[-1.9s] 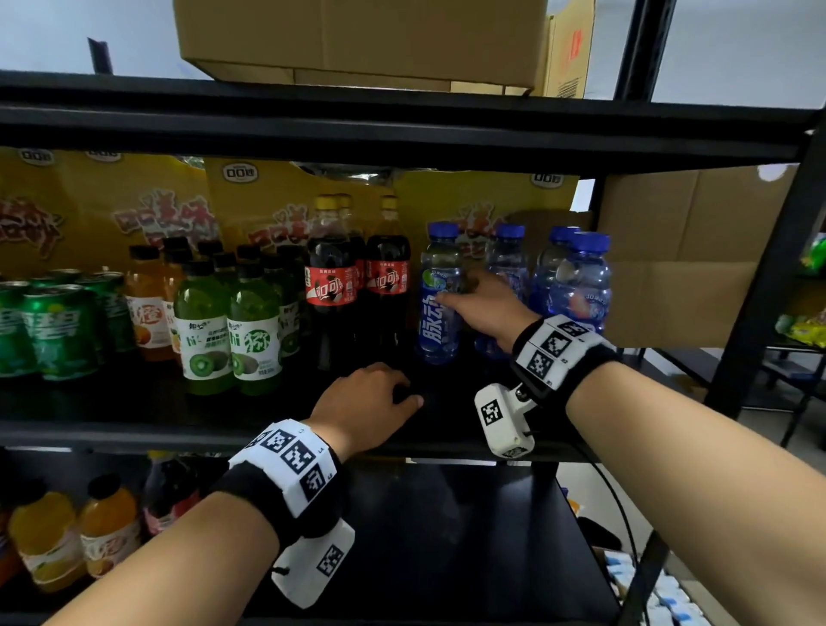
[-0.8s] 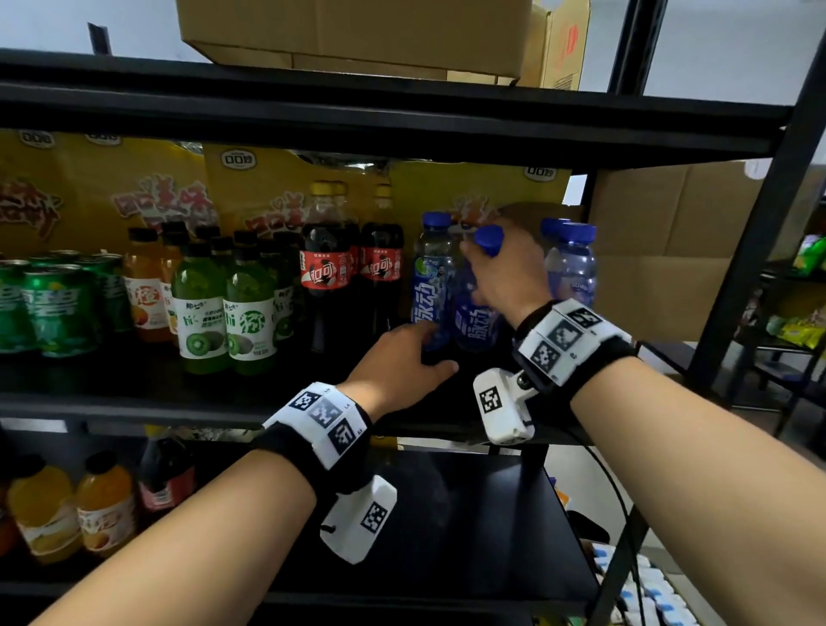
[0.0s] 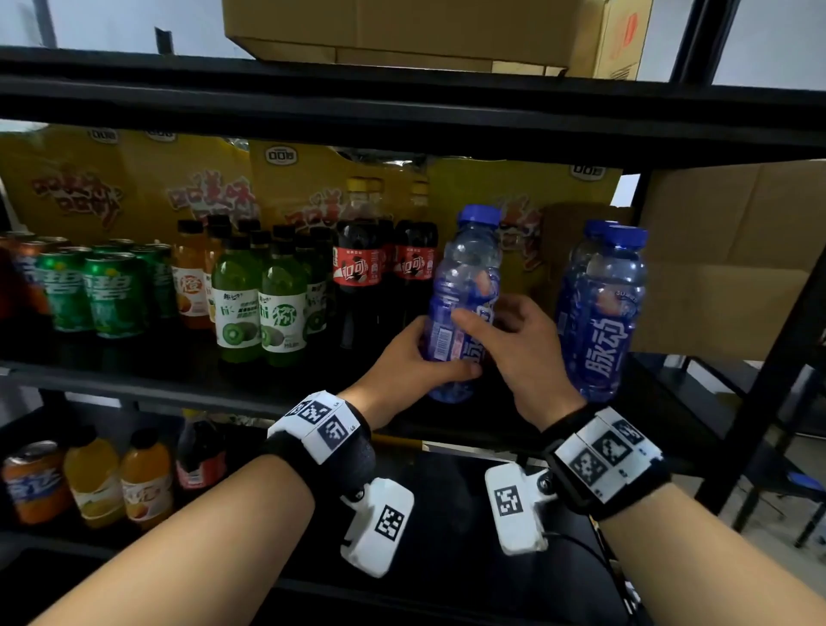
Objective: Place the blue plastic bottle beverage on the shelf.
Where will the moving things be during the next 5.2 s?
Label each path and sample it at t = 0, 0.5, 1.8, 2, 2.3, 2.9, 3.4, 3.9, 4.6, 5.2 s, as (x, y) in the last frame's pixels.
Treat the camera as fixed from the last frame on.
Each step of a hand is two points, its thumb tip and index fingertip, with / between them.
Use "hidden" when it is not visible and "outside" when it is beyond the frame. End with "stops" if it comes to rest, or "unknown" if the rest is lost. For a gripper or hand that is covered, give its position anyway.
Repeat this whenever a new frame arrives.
blue drink bottle with peach label: (463, 305) (460, 300) (481, 304) (479, 307) (479, 304) (511, 334) (501, 293) (490, 312) (456, 299) (453, 289)
left hand: (475, 372)/(456, 333) (466, 354)/(457, 322) (488, 355)/(470, 316) (502, 369)/(475, 314) (476, 344)/(489, 321) (505, 283)/(524, 332) (496, 367)/(479, 300) (485, 338)/(483, 271) (437, 379)/(430, 351) (433, 372)/(433, 362)
right hand: (458, 315)/(481, 295) (463, 317)/(476, 299) (482, 275)/(474, 285) (466, 291)/(471, 284) (482, 271)/(480, 271) (510, 296)/(494, 348) (487, 331)/(502, 280) (474, 347)/(495, 274) (442, 324)/(457, 296) (492, 332)/(503, 324)

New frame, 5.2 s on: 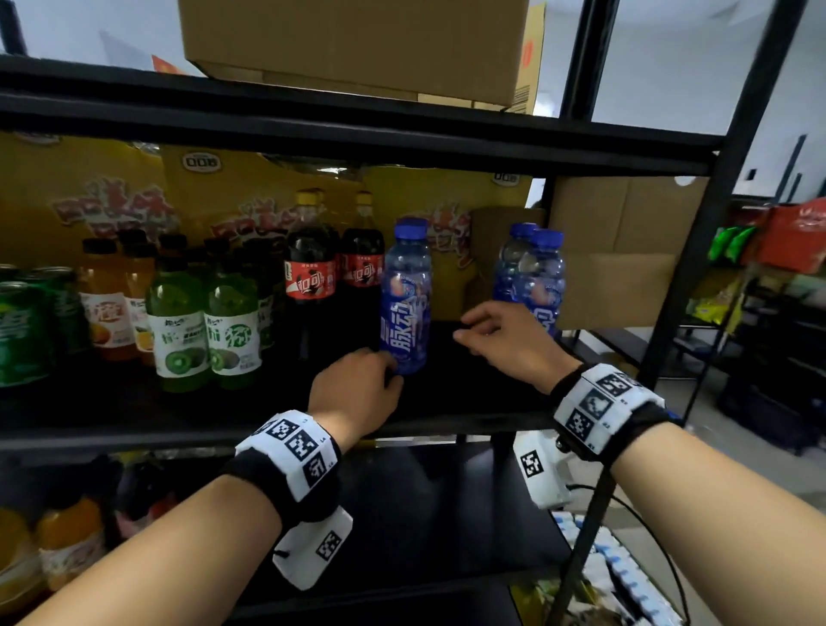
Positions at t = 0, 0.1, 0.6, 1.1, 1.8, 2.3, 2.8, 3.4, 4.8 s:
blue drink bottle with peach label: (539, 289) (539, 289) (537, 309) (518, 308) (508, 318) (511, 318) (513, 321) (523, 341) (559, 301)
left hand: (404, 378)/(400, 368) (428, 387)/(421, 374) (497, 372)/(476, 342) (514, 365)/(495, 331) (518, 358)/(481, 310) (517, 357)/(475, 308) (513, 367)/(474, 317) (519, 340)/(510, 338) (509, 352)/(492, 293)
right hand: (454, 334)/(461, 326) (489, 337)/(501, 346) (511, 325)/(534, 304) (499, 319)/(497, 303) (473, 314)/(485, 297) (477, 311)/(486, 280) (476, 310)/(488, 279) (484, 295)/(478, 299) (488, 333)/(511, 274)

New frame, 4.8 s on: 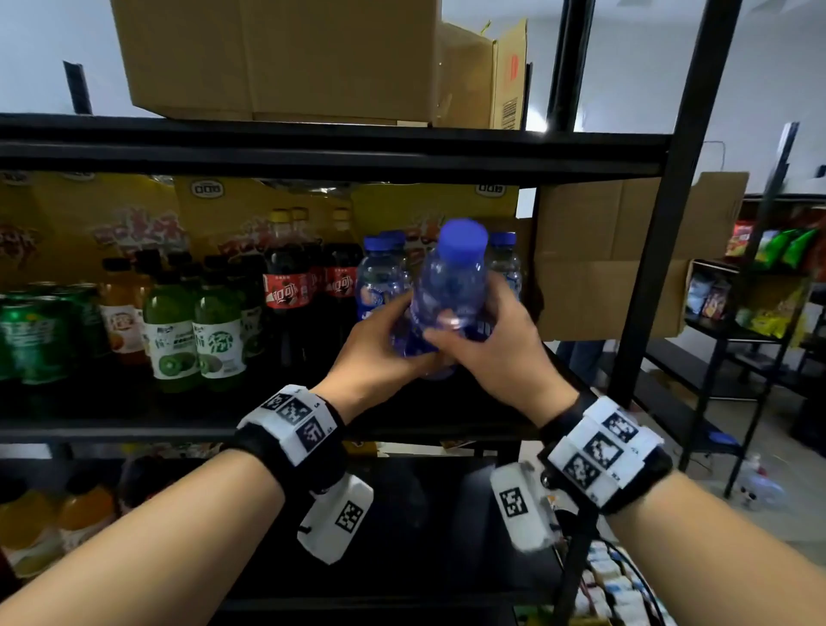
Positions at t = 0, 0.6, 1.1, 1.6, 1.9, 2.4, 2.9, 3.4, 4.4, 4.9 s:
blue drink bottle with peach label: (450, 297) (422, 293) (429, 287) stops
blue drink bottle with lime label: (503, 271) (503, 271) (503, 271) (495, 296) (495, 312) (465, 326) (445, 305) (445, 309) (466, 331) (436, 318)
left hand: (451, 352)/(435, 295) (387, 339)/(364, 325) (400, 344)/(368, 331) (390, 336)/(369, 348) (454, 360)/(440, 337) (469, 364)/(440, 324) (467, 347)/(456, 313) (477, 359)/(452, 314) (449, 281)/(481, 330) (456, 374)/(454, 329)
right hand: (427, 333)/(453, 277) (420, 304)/(447, 282) (436, 290)/(451, 285) (471, 306)/(506, 286) (475, 315)/(515, 290) (440, 335)/(465, 300) (427, 304)/(435, 287) (421, 315)/(434, 286) (475, 294)/(452, 340) (432, 364)/(448, 288)

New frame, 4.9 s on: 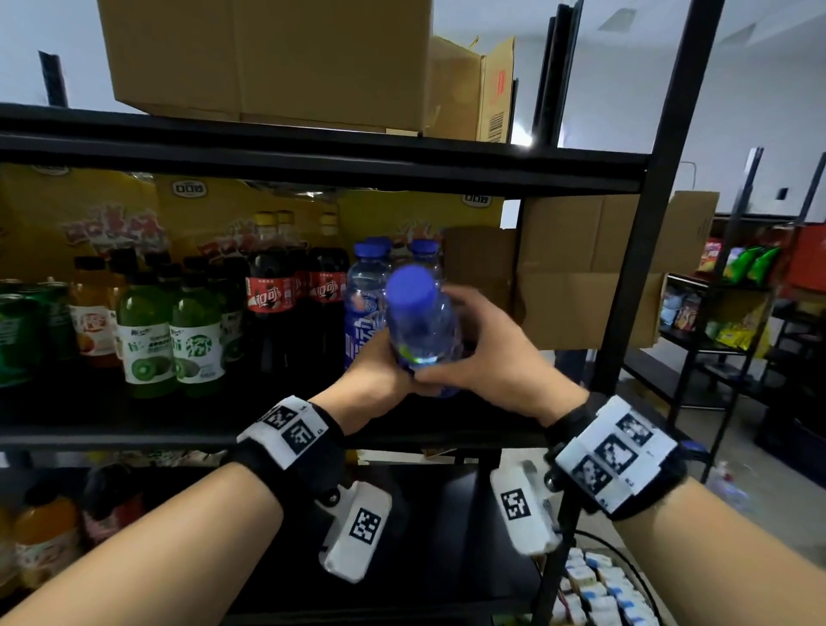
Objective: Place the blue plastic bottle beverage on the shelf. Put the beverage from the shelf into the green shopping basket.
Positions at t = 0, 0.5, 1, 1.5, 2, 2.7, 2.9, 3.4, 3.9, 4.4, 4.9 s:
blue drink bottle with peach label: (366, 305) (366, 305) (367, 313) (365, 311) (353, 315) (352, 319) (352, 319) hidden hidden hidden hidden
blue drink bottle with lime label: (422, 325) (444, 317) (437, 329) (419, 317) (414, 317) (399, 322) (399, 322) hidden hidden hidden hidden
orange juice bottle with black cap: (47, 534) (47, 534) (47, 534) (47, 534) (47, 534) (47, 534) (47, 534) (47, 534) (47, 534) (52, 528) outside
cola bottle with yellow cap: (112, 509) (112, 509) (112, 509) (112, 509) (112, 509) (112, 509) (112, 509) (112, 509) (113, 495) (140, 509) (11, 552)
left hand: (440, 381)/(439, 337) (416, 352)/(407, 301) (378, 343)/(346, 317) (375, 346)/(352, 322) (354, 378)/(349, 349) (171, 451)/(175, 430) (45, 527)/(43, 504) outside outside (81, 532)/(37, 508) outside
right hand: (417, 371)/(434, 295) (421, 338)/(451, 296) (414, 360)/(446, 322) (406, 345)/(431, 319) (413, 373)/(436, 360) (190, 466)/(205, 438) (89, 535)/(110, 503) (14, 572)/(46, 538) (65, 522)/(113, 510) (87, 534)/(128, 486) outside

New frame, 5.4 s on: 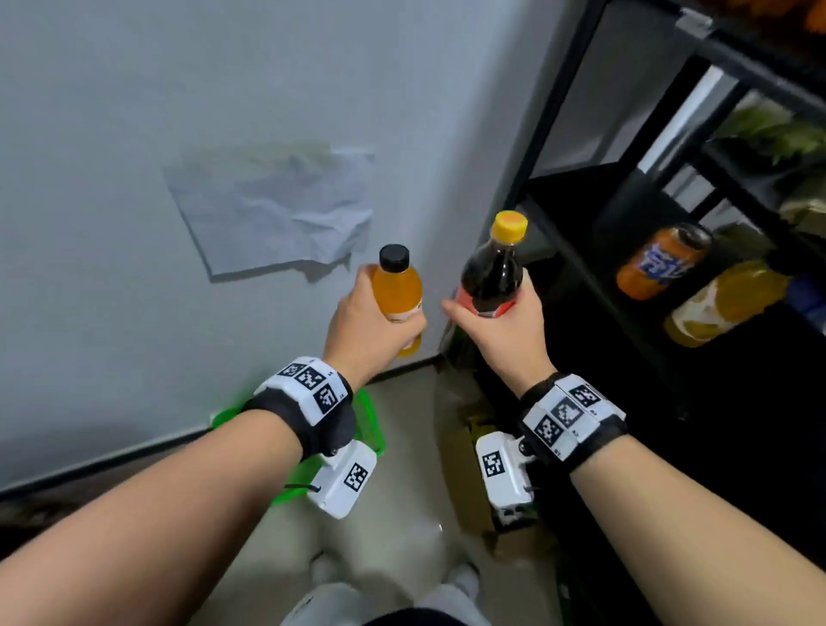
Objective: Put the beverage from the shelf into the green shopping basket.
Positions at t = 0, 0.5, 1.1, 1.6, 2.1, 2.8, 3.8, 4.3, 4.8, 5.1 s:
orange juice bottle with black cap: (399, 297) (311, 376) (317, 400) (322, 407) (325, 406) (322, 407) hidden hidden (322, 406) (322, 406)
cola bottle with yellow cap: (487, 287) (364, 351) (342, 385) (343, 395) stops
left hand: (426, 311)/(396, 273) (331, 383)/(309, 364) (329, 405)/(314, 397) (334, 411)/(320, 403) (334, 412)/(326, 410) (331, 415)/(312, 397) (334, 378)/(324, 347) (396, 306)/(396, 270) (628, 329)/(647, 285) (687, 294)/(670, 227)
right hand: (450, 310)/(482, 284) (338, 359)/(359, 345) (331, 396)/(338, 379) (333, 407)/(340, 389) (332, 411)/(339, 393) (333, 407)/(340, 383) (361, 366)/(369, 344) (436, 316)/(456, 281) (698, 366)/(742, 341) (768, 340)/outside

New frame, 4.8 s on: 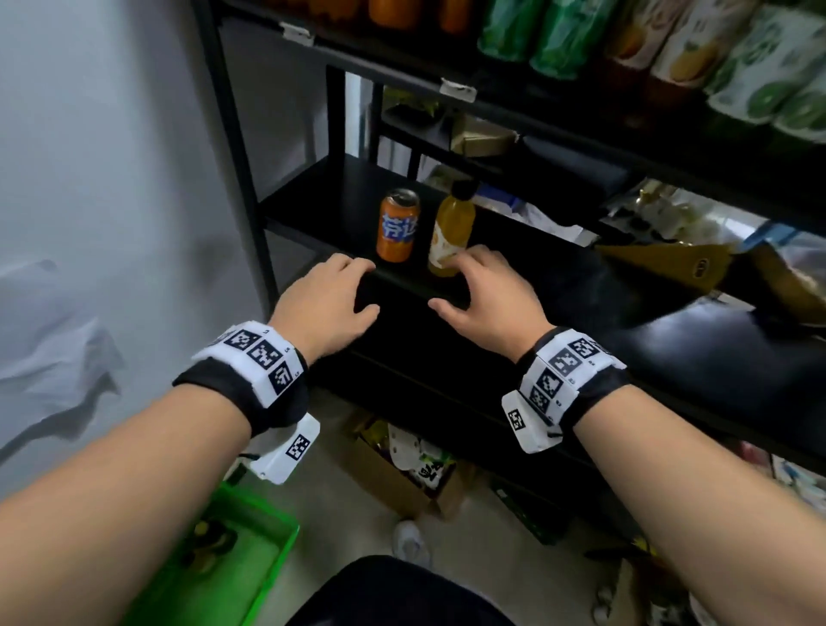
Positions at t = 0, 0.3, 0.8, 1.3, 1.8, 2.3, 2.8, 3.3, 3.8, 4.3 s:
yellow juice bottle with black cap: (452, 230) (452, 230) (448, 235) (287, 296) (112, 505) (151, 537) (203, 552) (213, 553) (231, 559) (235, 561)
orange Fanta can: (398, 226) (398, 226) (399, 220) (207, 331) (51, 567) (121, 585) (186, 584) (201, 580) (216, 580) (224, 577)
left hand: (378, 306)/(371, 264) (403, 252)/(363, 208) (421, 231)/(392, 206) (240, 333)/(191, 311) (96, 557)/(26, 555) (151, 573)/(107, 582) (209, 575)/(177, 581) (222, 582)/(193, 577) (230, 585)/(211, 576) (234, 580)/(213, 570)
right hand: (433, 303)/(446, 268) (461, 256)/(486, 222) (423, 241)/(442, 210) (260, 308)/(280, 280) (77, 544)/(92, 492) (141, 567)/(138, 532) (204, 574)/(191, 555) (214, 577)/(201, 558) (229, 570)/(217, 565) (230, 570)/(219, 568)

